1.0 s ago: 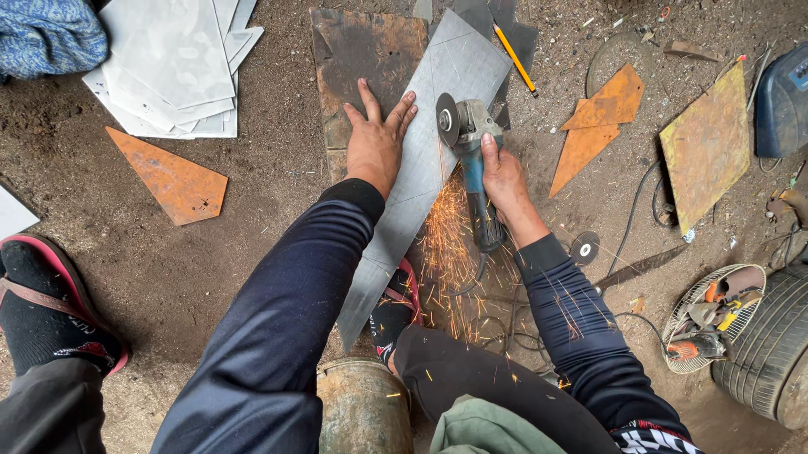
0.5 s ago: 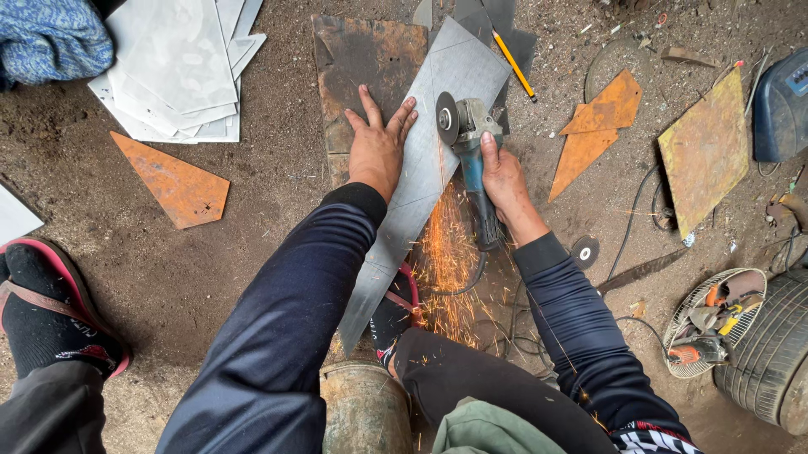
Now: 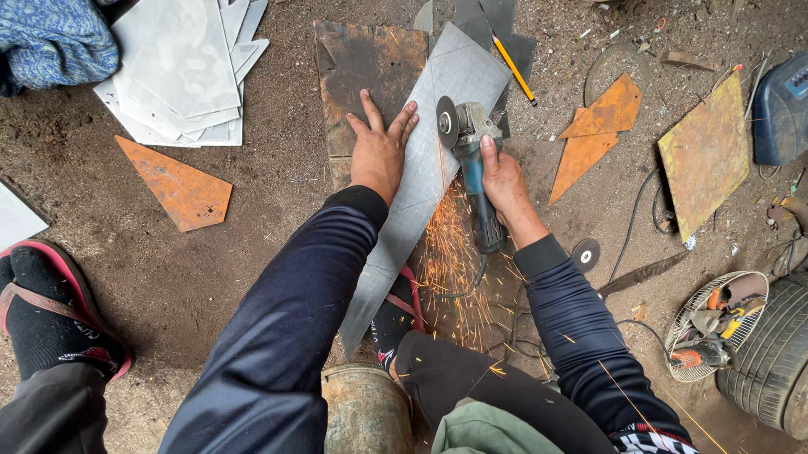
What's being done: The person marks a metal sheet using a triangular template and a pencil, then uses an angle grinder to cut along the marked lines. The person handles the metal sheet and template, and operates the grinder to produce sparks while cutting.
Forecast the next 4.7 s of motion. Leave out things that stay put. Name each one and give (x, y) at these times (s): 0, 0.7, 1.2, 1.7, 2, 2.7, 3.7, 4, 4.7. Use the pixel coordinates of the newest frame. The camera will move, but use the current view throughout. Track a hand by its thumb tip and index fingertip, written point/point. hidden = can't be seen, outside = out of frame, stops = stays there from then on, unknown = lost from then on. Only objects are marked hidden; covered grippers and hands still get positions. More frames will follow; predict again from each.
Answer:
blue and grey angle grinder: (473, 166) (472, 160) (472, 157) (471, 152) (470, 152) (472, 150) (471, 142) (470, 142) (469, 134)
right hand: (486, 138)/(480, 170) (485, 132)/(480, 166) (485, 125)/(481, 158) (484, 121)/(482, 154) (484, 121)/(484, 154) (483, 116)/(484, 150) (482, 106)/(481, 140) (482, 106)/(482, 140) (482, 98)/(481, 129)

